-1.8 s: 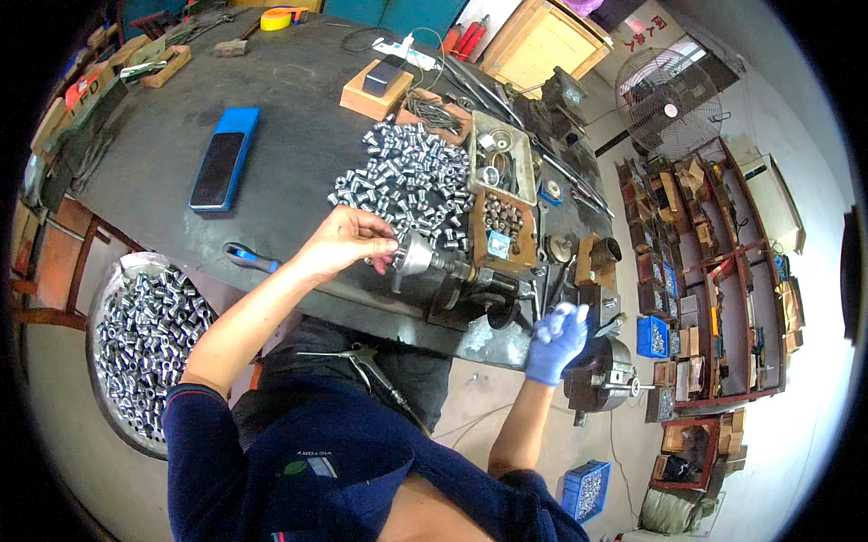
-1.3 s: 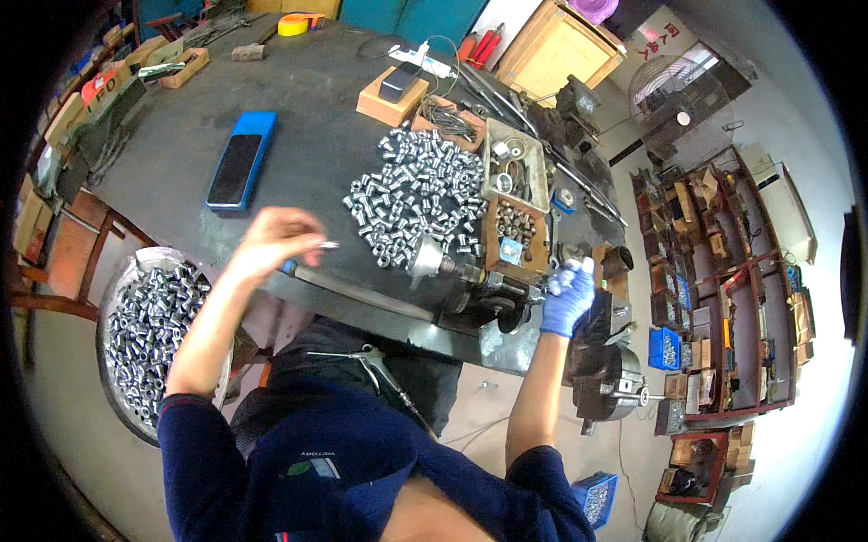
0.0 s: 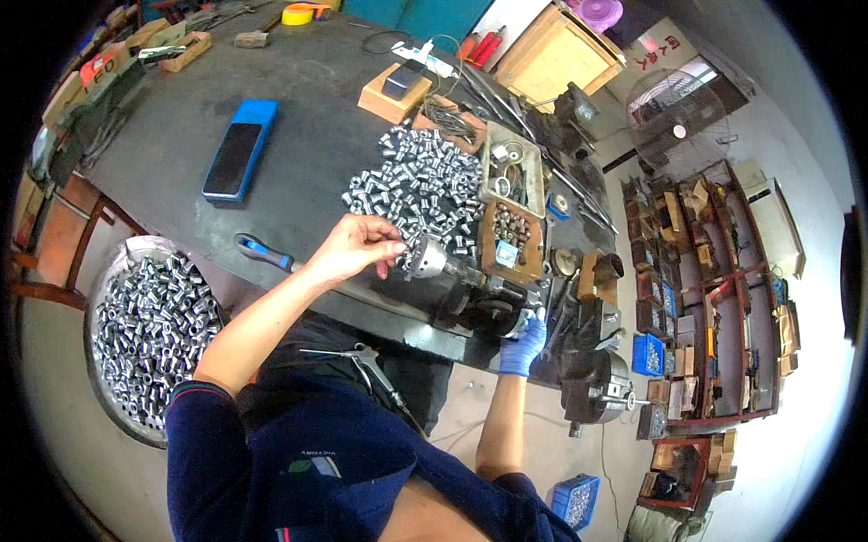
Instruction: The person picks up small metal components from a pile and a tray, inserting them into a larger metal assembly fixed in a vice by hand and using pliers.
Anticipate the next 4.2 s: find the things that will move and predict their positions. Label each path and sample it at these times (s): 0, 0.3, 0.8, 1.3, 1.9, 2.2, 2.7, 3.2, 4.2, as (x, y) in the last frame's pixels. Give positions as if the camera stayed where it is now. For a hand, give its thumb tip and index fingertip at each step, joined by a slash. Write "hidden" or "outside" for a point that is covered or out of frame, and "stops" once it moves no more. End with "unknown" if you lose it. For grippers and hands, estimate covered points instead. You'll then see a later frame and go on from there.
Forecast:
black hand crank of tapping machine: (523, 322) (525, 324) (535, 342) (560, 305) (526, 336) (551, 336) (537, 285) (526, 327) (524, 331)
left hand: (400, 248)/(400, 247) (411, 251)/(412, 247) (414, 257)/(418, 246) (407, 257)/(414, 246) (413, 257)/(417, 248) (407, 250)/(411, 240) (418, 240)/(405, 263) (390, 253)/(390, 249) (359, 242)/(351, 237)
right hand: (543, 313)/(533, 309) (547, 314)/(533, 315) (563, 330)/(545, 331) (598, 286)/(576, 289) (552, 318)/(536, 322) (587, 322)/(565, 321) (555, 268)/(543, 273) (554, 310)/(538, 312) (550, 318)/(533, 321)

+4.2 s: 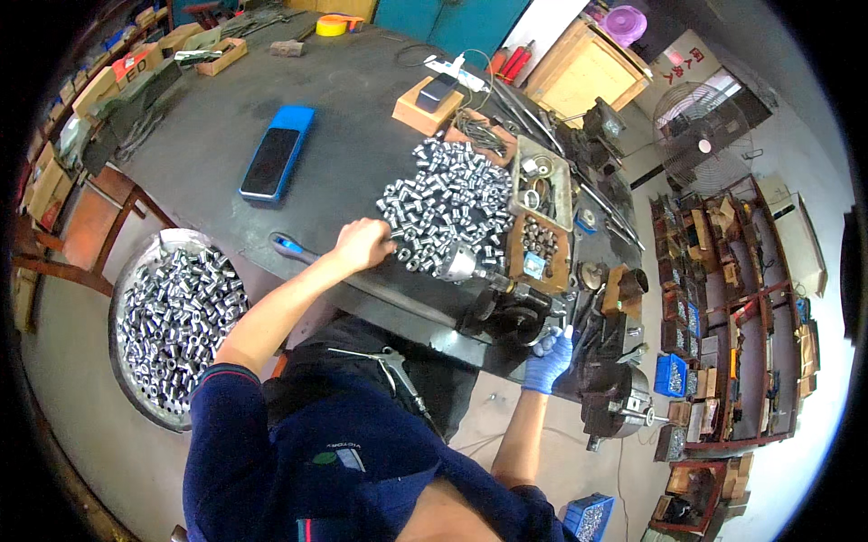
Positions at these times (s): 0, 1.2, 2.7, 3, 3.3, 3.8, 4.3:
black hand crank of tapping machine: (548, 343) (557, 358) (560, 357) (578, 346) (547, 349) (587, 324) (566, 301)
small silver metal fitting: (389, 241) (442, 258) (441, 254) (442, 255) (440, 254) (435, 257) (333, 251)
left hand: (391, 248)/(383, 243) (440, 265)/(450, 255) (445, 254)/(444, 250) (448, 251)/(445, 250) (446, 248)/(444, 252) (441, 243)/(442, 248) (327, 247)/(327, 244)
right hand: (574, 331)/(557, 334) (592, 341)/(572, 342) (592, 338)/(574, 340) (614, 332)/(593, 331) (575, 328)/(560, 332) (622, 313)/(603, 310) (577, 284)/(565, 289)

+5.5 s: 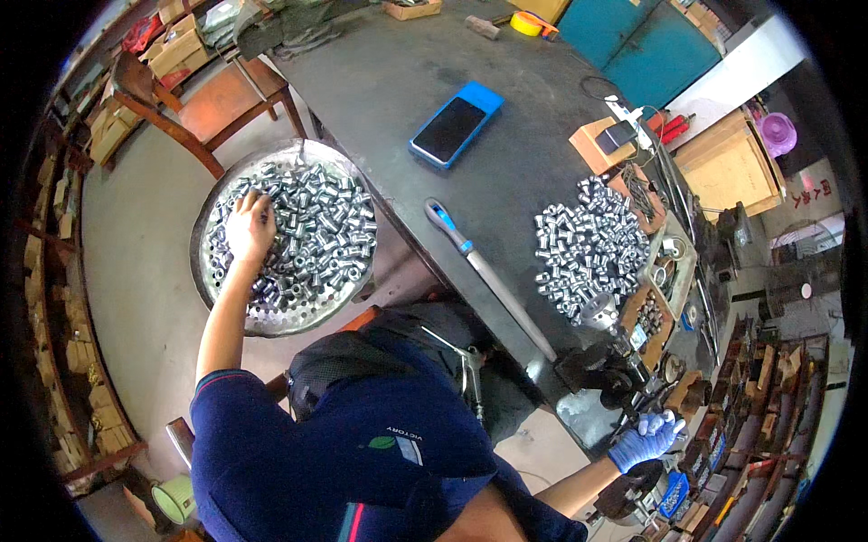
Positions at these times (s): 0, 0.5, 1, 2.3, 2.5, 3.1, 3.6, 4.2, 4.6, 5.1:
black hand crank of tapping machine: (651, 424) (635, 428) (611, 416) (611, 417) (611, 417) (631, 428) (635, 388) (634, 386) (645, 423) (659, 379)
small silver metal fitting: hidden hidden (542, 267) (584, 288) (584, 294) (583, 298) (587, 300) (587, 296) (583, 296) (536, 258)
left hand: (268, 209)/(266, 198) (372, 188)/(370, 172) (536, 273)/(535, 266) (576, 287)/(583, 283) (585, 297)/(589, 296) (575, 305)/(592, 298) (582, 309)/(593, 296) (588, 300)/(589, 297) (585, 293)/(586, 292) (534, 253)/(533, 251)
right hand: (684, 425)/(670, 415) (668, 430)/(652, 420) (638, 418)/(624, 410) (641, 419)/(627, 411) (641, 418)/(628, 410) (667, 429)/(650, 418) (659, 380)/(648, 373) (652, 375)/(643, 369) (678, 428)/(662, 416) (681, 375)/(672, 372)

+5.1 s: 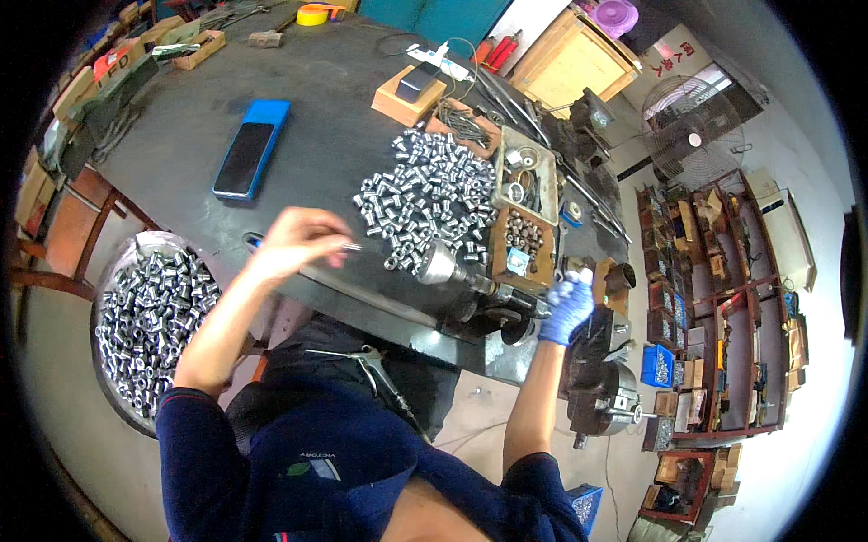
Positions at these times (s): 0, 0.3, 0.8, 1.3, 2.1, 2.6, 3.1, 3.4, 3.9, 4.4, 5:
black hand crank of tapping machine: (563, 291) (562, 354) (534, 331) (531, 337) (532, 343) (572, 316) (539, 317) (550, 290) (534, 339) (572, 328) (518, 352)
small silver metal fitting: (350, 247) (164, 292) hidden hidden hidden hidden hidden hidden hidden hidden hidden
small silver metal fitting: hidden hidden hidden (379, 252) (423, 259) (418, 261) (421, 260) (420, 258) (417, 260) (227, 260) hidden
left hand: (344, 244)/(346, 241) (173, 294)/(168, 288) (399, 268)/(389, 257) (364, 269)/(366, 260) (417, 258)/(424, 253) (413, 270)/(425, 254) (417, 268)/(423, 253) (424, 261)/(428, 255) (413, 254)/(416, 251) (222, 264)/(222, 258) (370, 236)/(373, 229)
right hand: (585, 277)/(573, 279) (600, 348)/(581, 342) (554, 323)/(545, 316) (553, 324)/(543, 323) (558, 330)/(544, 328) (611, 298)/(588, 302) (549, 297)/(533, 288) (570, 273)/(559, 278) (557, 322)/(544, 322) (610, 320)/(590, 314) (550, 383)/(554, 356)

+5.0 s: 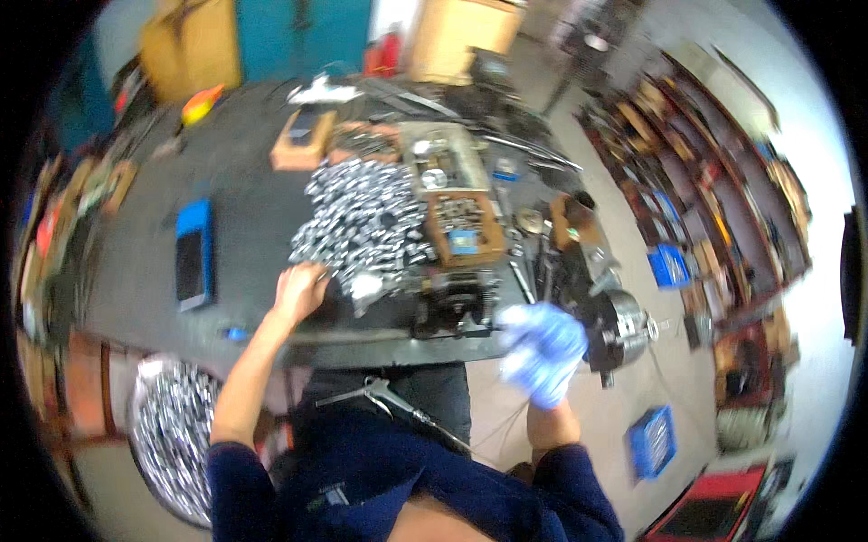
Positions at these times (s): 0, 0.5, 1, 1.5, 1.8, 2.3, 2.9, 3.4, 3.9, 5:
black hand crank of tapping machine: (496, 325) (496, 325) (506, 330) (511, 312) (518, 316) (526, 253) (510, 296) (498, 281) (496, 274) (500, 261)
small silver metal fitting: hidden (310, 282) (330, 281) (353, 287) (357, 285) (358, 285) (360, 287) (351, 288) (352, 286) (346, 292)
left hand: (322, 281)/(322, 274) (316, 282)/(311, 277) (324, 284)/(329, 275) (348, 284)/(356, 282) (358, 292)/(361, 279) (359, 292)/(360, 280) (358, 293)/(360, 280) (352, 296)/(352, 282) (354, 280)/(354, 290) (348, 281)/(345, 307)
right hand: (508, 351)/(506, 323) (508, 498)/(501, 468) (508, 324)/(507, 317) (540, 287)/(521, 289) (548, 291)/(526, 296) (558, 225)/(538, 233) (518, 269)/(508, 275) (504, 260)/(495, 270) (501, 251)/(493, 262) (507, 239)/(496, 251)

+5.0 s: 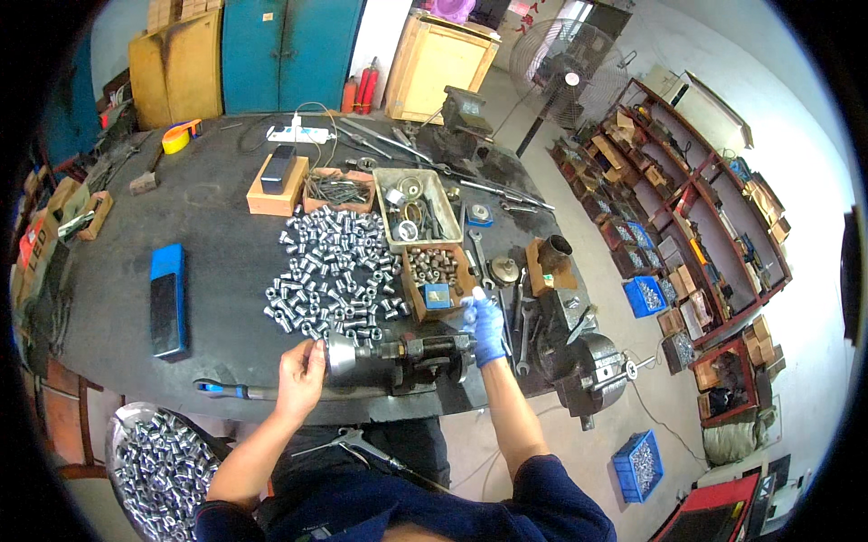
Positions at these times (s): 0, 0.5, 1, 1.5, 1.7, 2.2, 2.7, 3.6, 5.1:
black hand crank of tapping machine: (473, 314) (501, 368) (496, 310) (485, 366) (482, 347) (485, 355) (489, 354) (512, 339) (511, 350)
small silver metal fitting: (319, 354) (317, 350) (247, 370) hidden hidden hidden hidden hidden hidden
small silver metal fitting: hidden hidden hidden hidden (287, 318) (290, 331) (331, 347) (329, 352) (330, 344)
left hand: (321, 342)/(318, 367) (317, 339)/(322, 363) (241, 379)/(238, 372) (213, 390)/(207, 386) (289, 323)/(283, 322) (292, 340)/(288, 328) (331, 352)/(333, 341) (331, 356)/(331, 346) (329, 336)/(327, 341)
right hand: (479, 292)/(469, 304) (522, 344)/(508, 351) (517, 282)/(503, 290) (506, 339)/(492, 345) (494, 324)/(483, 333) (499, 333)/(489, 339) (503, 334)/(491, 338) (538, 308)/(515, 322) (539, 321)/(516, 332)

